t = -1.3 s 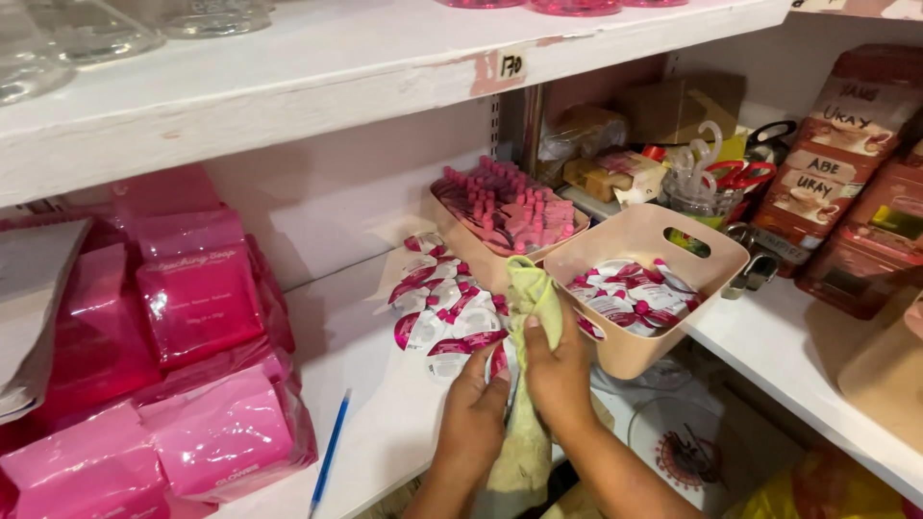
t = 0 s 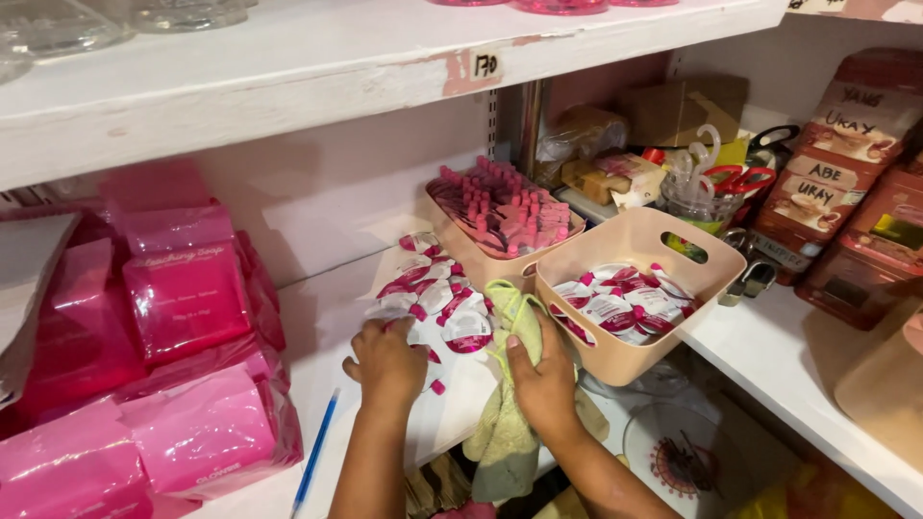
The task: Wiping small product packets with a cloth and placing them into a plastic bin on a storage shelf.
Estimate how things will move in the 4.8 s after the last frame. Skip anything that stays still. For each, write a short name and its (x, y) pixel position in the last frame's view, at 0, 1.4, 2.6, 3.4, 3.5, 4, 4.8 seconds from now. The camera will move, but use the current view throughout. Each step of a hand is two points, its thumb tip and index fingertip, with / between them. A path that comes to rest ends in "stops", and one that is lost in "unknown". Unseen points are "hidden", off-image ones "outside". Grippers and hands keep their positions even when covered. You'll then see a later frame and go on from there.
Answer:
light green cloth: (511, 389) (468, 390) (464, 399) (509, 400) (514, 402) (485, 331) (502, 395)
white and magenta spouted packet: (392, 313) (433, 346) hidden (486, 383) (503, 367) (605, 280) hidden
left hand: (424, 353)/(408, 314) (397, 368)/(440, 341) (388, 368)/(440, 334) (491, 391)/(503, 354) (506, 377)/(524, 346) (612, 282)/(595, 241) (430, 383)/(410, 339)
right hand: (513, 338)/(531, 306) (458, 351)/(475, 307) (446, 389)/(465, 335) (507, 325)/(516, 294) (507, 333)/(514, 300) (496, 383)/(511, 346) (490, 348)/(513, 313)

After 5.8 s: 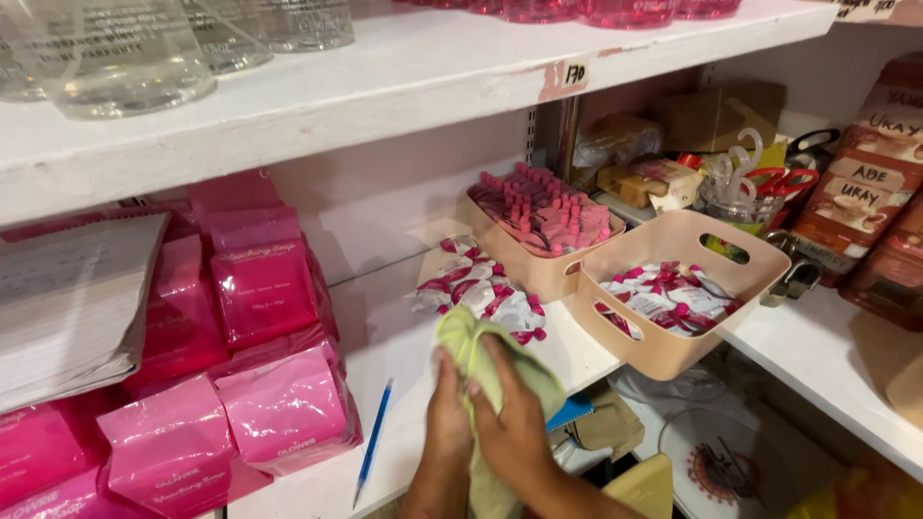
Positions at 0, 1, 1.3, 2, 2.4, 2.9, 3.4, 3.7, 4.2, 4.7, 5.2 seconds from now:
light green cloth: (490, 389) (522, 408) (504, 419) (534, 390) (567, 352) (551, 321) (552, 352) (549, 360) (508, 389) (510, 386) (499, 388)
white and magenta spouted packet: hidden hidden (462, 368) (494, 328) (534, 305) (691, 306) stops
left hand: (440, 352)/(473, 334) (490, 364)/(498, 324) (459, 341)/(451, 327) (488, 342)/(501, 318) (540, 326)/(552, 294) (648, 282)/(661, 239) (466, 294)/(445, 273) (442, 327)/(447, 296) (457, 350)/(492, 330) (458, 357)/(492, 334) (480, 353)/(488, 333)
right hand: (475, 382)/(489, 333) (506, 348)/(516, 313) (497, 382)/(493, 348) (512, 325)/(531, 285) (547, 318)/(559, 288) (544, 334)/(560, 299) (543, 327)/(557, 290) (542, 328)/(557, 293) (493, 360)/(522, 315) (499, 370)/(522, 327) (489, 391)/(520, 332)

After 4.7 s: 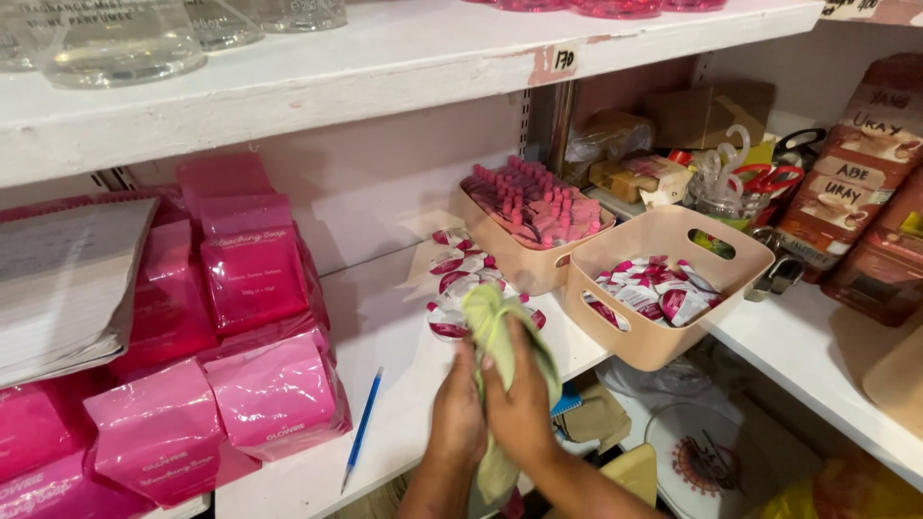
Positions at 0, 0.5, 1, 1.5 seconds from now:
light green cloth: (500, 375) (489, 376) (495, 381) (523, 381)
left hand: (449, 346)/(483, 323) (471, 342)/(479, 322) (457, 347)/(483, 339) (469, 336)/(493, 325)
right hand: (489, 359)/(513, 316) (479, 379)/(511, 321) (480, 384)/(503, 336) (527, 314)/(534, 295)

